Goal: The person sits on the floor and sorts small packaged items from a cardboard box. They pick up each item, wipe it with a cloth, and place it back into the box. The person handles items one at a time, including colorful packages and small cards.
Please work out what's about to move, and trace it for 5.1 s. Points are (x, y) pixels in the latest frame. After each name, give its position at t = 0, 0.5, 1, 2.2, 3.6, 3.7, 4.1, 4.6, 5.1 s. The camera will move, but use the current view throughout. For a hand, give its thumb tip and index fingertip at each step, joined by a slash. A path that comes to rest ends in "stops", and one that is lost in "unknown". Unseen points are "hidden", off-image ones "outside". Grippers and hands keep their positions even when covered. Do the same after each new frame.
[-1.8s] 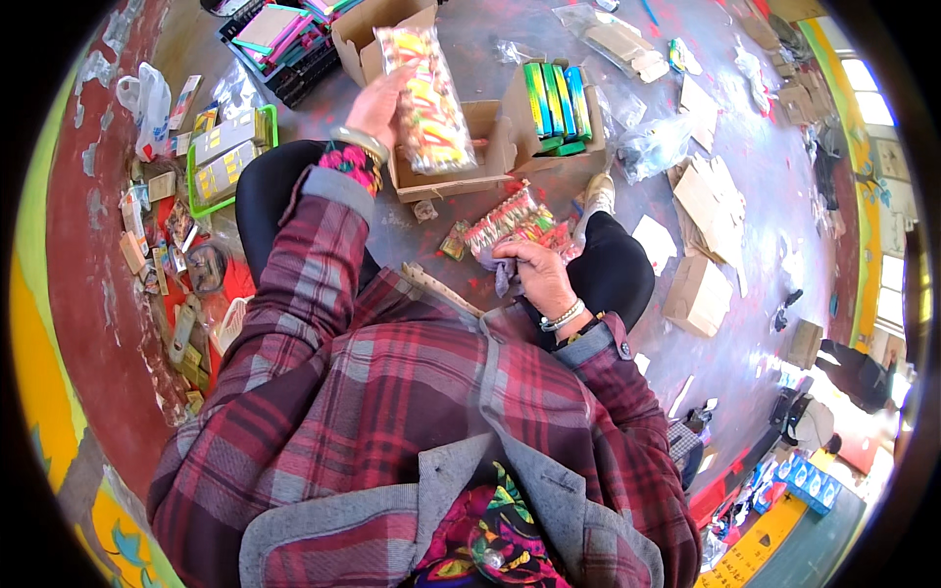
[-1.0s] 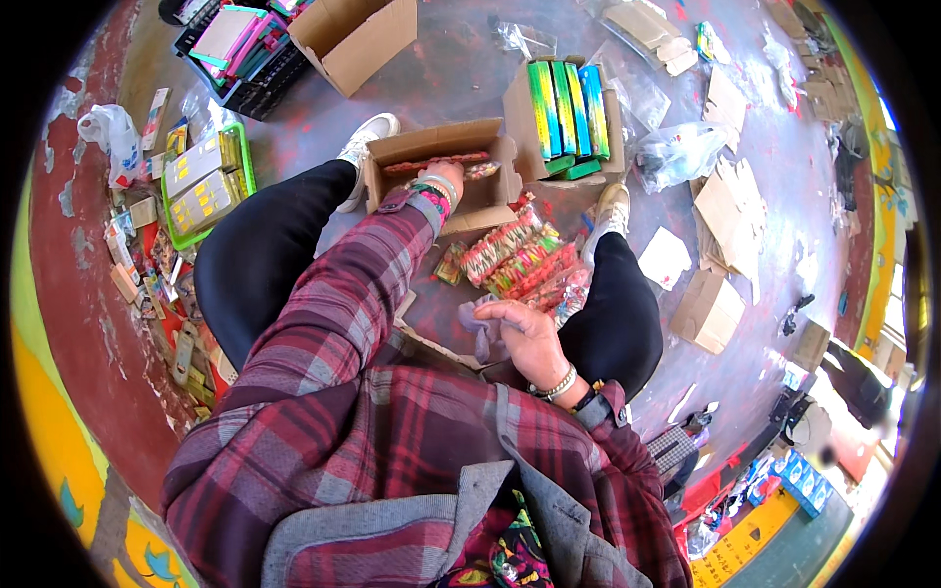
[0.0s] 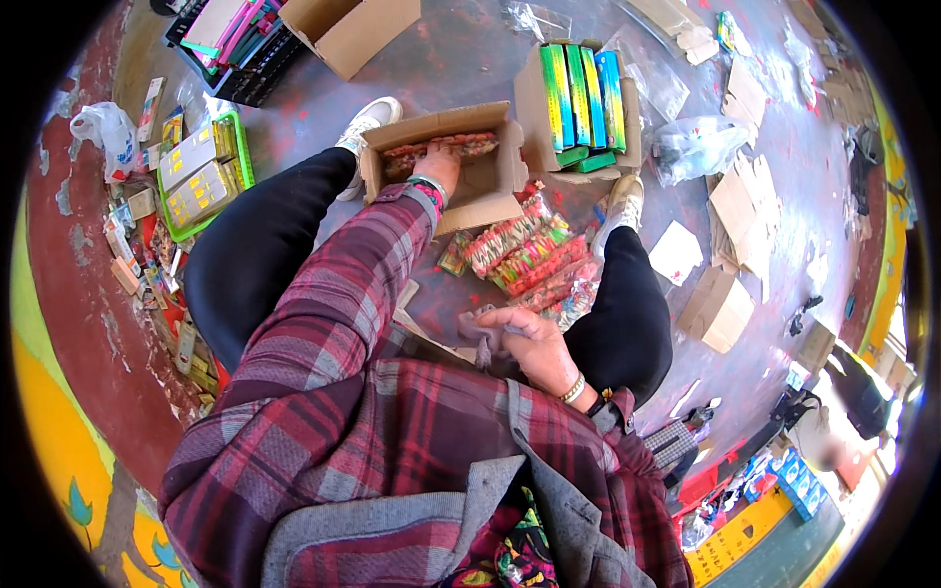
purple wiping cloth: (484, 337) (488, 339) (497, 343) (557, 358) (595, 387) (488, 445) (383, 390) (499, 259) (609, 245)
clear packet of red and yellow clips: (440, 147) (437, 144) (478, 140) (430, 143) stops
pink and white zigzag clip packet: (506, 237) (506, 237) (506, 237) (533, 229) (399, 299) (407, 297) (444, 306) (429, 356) (420, 326)
left hand: (449, 162)/(450, 154) (431, 170)/(429, 168) (457, 147)/(447, 146) (525, 251)/(518, 239) (324, 234)/(441, 229) (330, 231)/(440, 222) (392, 257)/(490, 266) (406, 280)/(485, 306) (409, 274)/(471, 273)
right hand: (508, 342)/(485, 325) (510, 344)/(486, 328) (523, 345)/(501, 333) (583, 349)/(577, 346) (646, 411)/(661, 376) (507, 452)/(507, 434) (418, 413)/(371, 417) (524, 258)/(520, 216) (633, 240)/(637, 220)

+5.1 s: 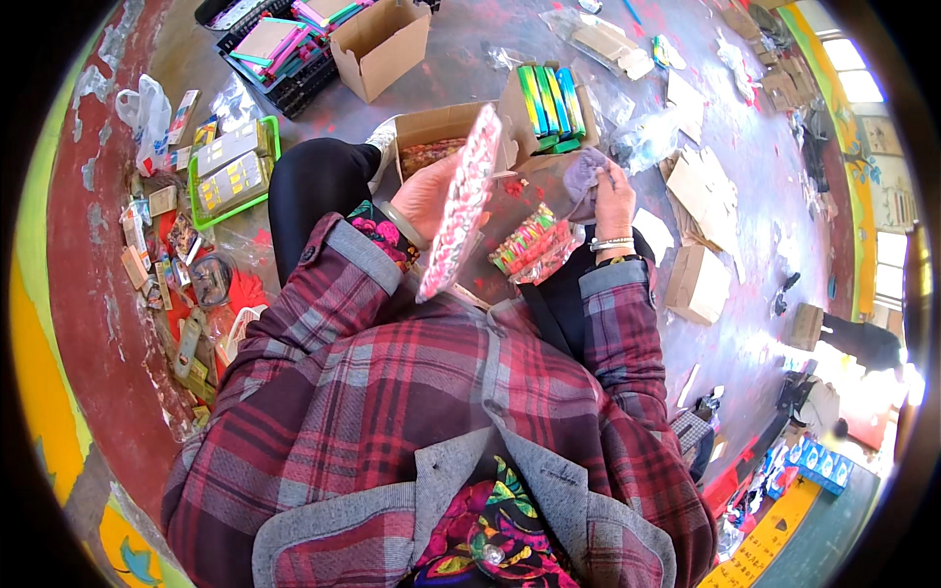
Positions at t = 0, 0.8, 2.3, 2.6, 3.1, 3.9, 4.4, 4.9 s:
purple wiping cloth: (584, 179) (550, 136) (496, 240) (497, 240) (498, 240) (499, 247) (549, 248) (677, 270)
pink and white zigzag clip packet: (460, 203) (471, 224) (474, 138) (465, 161) (460, 166) (457, 165) (445, 166) (445, 166)
left hand: (456, 153)/(494, 165) (458, 172)/(493, 188) (460, 142)/(462, 138) (458, 167)/(458, 169) (457, 164)/(455, 163) (442, 173)/(436, 176) (505, 166)/(486, 171) (521, 217)/(515, 214)
right hand: (599, 169)/(599, 157) (557, 129)/(553, 112) (508, 239)/(499, 224) (509, 237)/(499, 223) (509, 239)/(499, 228) (511, 240)/(499, 237) (562, 208)/(556, 223) (713, 255)/(700, 251)

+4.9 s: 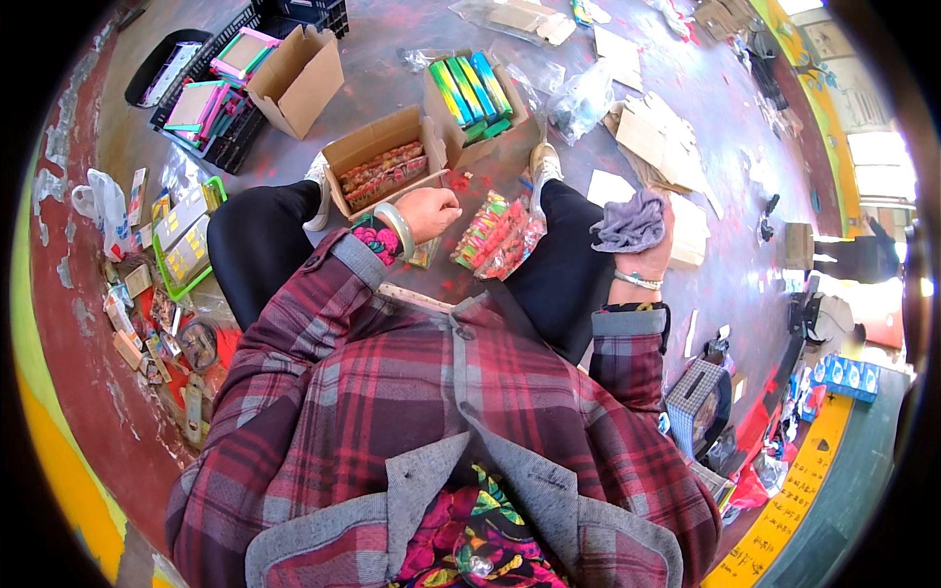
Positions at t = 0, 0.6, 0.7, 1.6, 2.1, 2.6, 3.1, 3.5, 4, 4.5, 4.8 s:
purple wiping cloth: (629, 223) hidden hidden hidden hidden (548, 210) (542, 120) (440, 127) (431, 294) (493, 242) (490, 250)
clear bag of pink clips: hidden hidden hidden (525, 231) (488, 212) (477, 195) (453, 191) (439, 196) (410, 144) (430, 151) (459, 165)
left hand: (457, 212)/(452, 210) (465, 255)/(459, 243) (465, 251)/(459, 238) (449, 248)/(441, 237) (429, 232)/(423, 223) (429, 151)/(469, 160) (429, 149)/(469, 150) (410, 143)/(441, 139) (376, 112)/(420, 107) (394, 120)/(441, 114) (409, 118)/(434, 114)
right hand: (665, 197)/(649, 197) (511, 209)/(514, 209) (509, 235)/(512, 234) (495, 262)/(495, 262) (513, 211)/(511, 209) (531, 166)/(511, 155) (555, 106)/(542, 85) (459, 161)/(426, 125) (449, 279)/(420, 281) (476, 176)/(461, 159) (474, 183)/(471, 159)

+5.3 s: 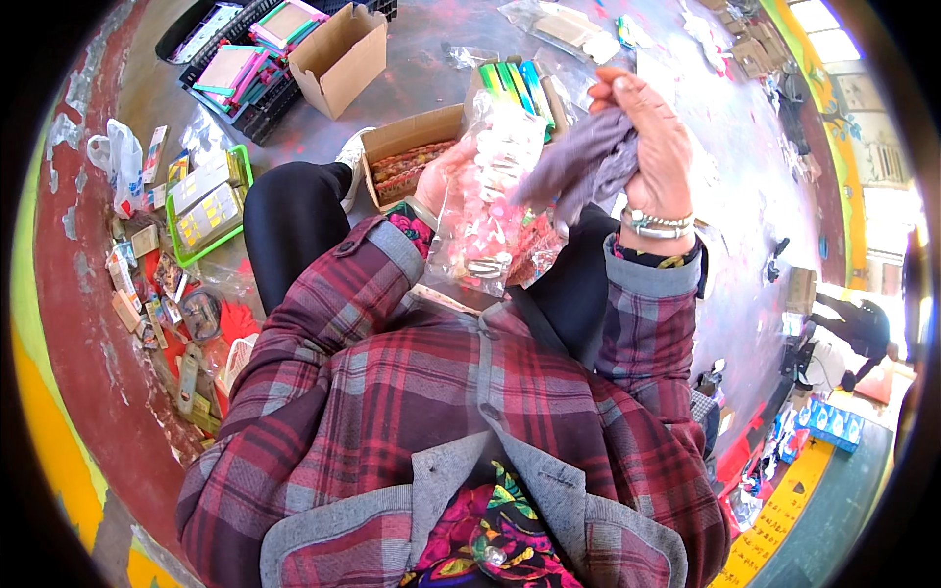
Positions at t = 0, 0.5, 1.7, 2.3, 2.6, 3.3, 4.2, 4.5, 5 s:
purple wiping cloth: (585, 165) (488, 115) (489, 245) (484, 244) (483, 248) (482, 258) (479, 252) (569, 234) (617, 333)
clear bag of pink clips: (485, 196) (480, 204) (399, 121) (455, 138) (454, 147) (453, 166) (442, 173) (454, 177) (454, 177)
left hand: (473, 134)/(517, 144) (467, 135)/(503, 135) (399, 116)/(405, 99) (432, 178)/(431, 173) (444, 173)/(444, 170) (449, 178)/(455, 173) (417, 185)/(409, 187) (425, 170)/(412, 167) (457, 169)/(439, 166)
right hand: (620, 85)/(600, 76) (481, 131)/(496, 88) (500, 233)/(493, 229) (494, 235)/(484, 232) (493, 241)/(483, 238) (489, 247)/(480, 246) (487, 243)/(481, 250) (604, 221)/(587, 224) (625, 309)/(622, 305)

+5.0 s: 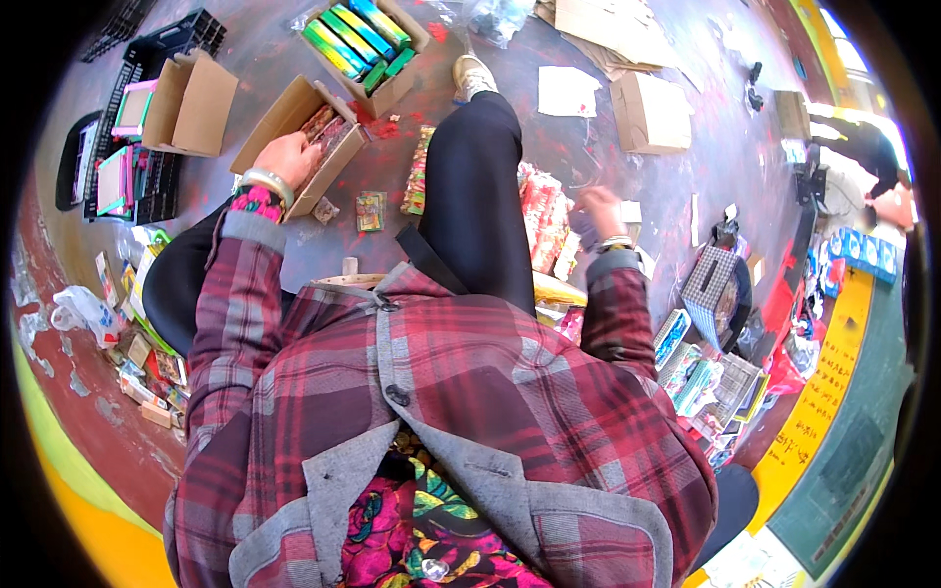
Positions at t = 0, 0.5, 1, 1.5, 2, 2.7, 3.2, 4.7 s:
purple wiping cloth: (584, 226) (579, 232) (574, 237) (463, 236) (401, 182) (295, 231) (407, 107) (415, 103)
clear packet of blue and white clips: hidden (511, 188) (545, 193) (407, 128) (262, 207) (314, 204) (309, 213) (310, 198)
left hand: (315, 149)/(300, 155) (321, 215)/(306, 219) (330, 211)/(316, 212) (264, 152)/(334, 116) (197, 181)/(246, 131) (245, 164)/(284, 126) (247, 164)/(305, 131) (268, 159)/(319, 135)
right hand: (582, 197)/(578, 193) (506, 220)/(529, 187) (565, 212)/(567, 213) (459, 174)/(444, 158) (407, 118)/(381, 131) (274, 195)/(240, 153) (388, 54)/(385, 60) (420, 45)/(409, 26)

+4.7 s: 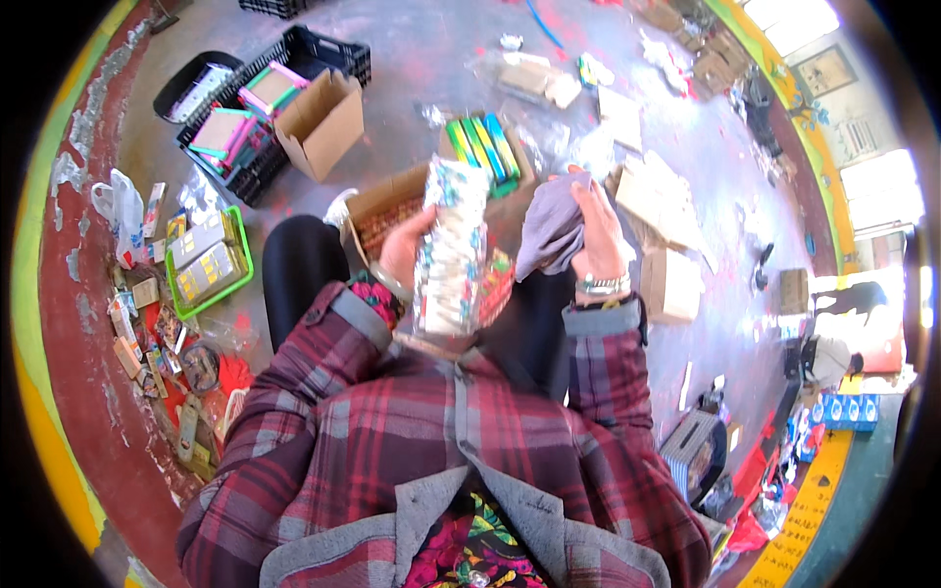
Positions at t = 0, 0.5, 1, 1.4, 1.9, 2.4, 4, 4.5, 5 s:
purple wiping cloth: (551, 225) (392, 230) (489, 191) (504, 40) (476, 258) (469, 275) (528, 265) (471, 212) hidden
clear packet of blue and white clips: (450, 253) (401, 208) (375, 215) (381, 223) (400, 227) (426, 251) (528, 198) (424, 182) (408, 246)
left hand: (437, 208)/(478, 213) (368, 188)/(406, 181) (338, 182)/(375, 170) (355, 189)/(386, 184) (383, 200)/(414, 193) (417, 224)/(442, 219) (412, 239)/(414, 235) (410, 275)/(405, 260) (438, 289)/(415, 267)
right hand: (573, 190)/(565, 173) (392, 251)/(393, 212) (478, 143)/(474, 133) (496, 1)/outside (454, 220)/(444, 223) (448, 239)/(442, 245) (522, 220)/(521, 229) (450, 187)/(442, 183) (403, 241)/(406, 242)

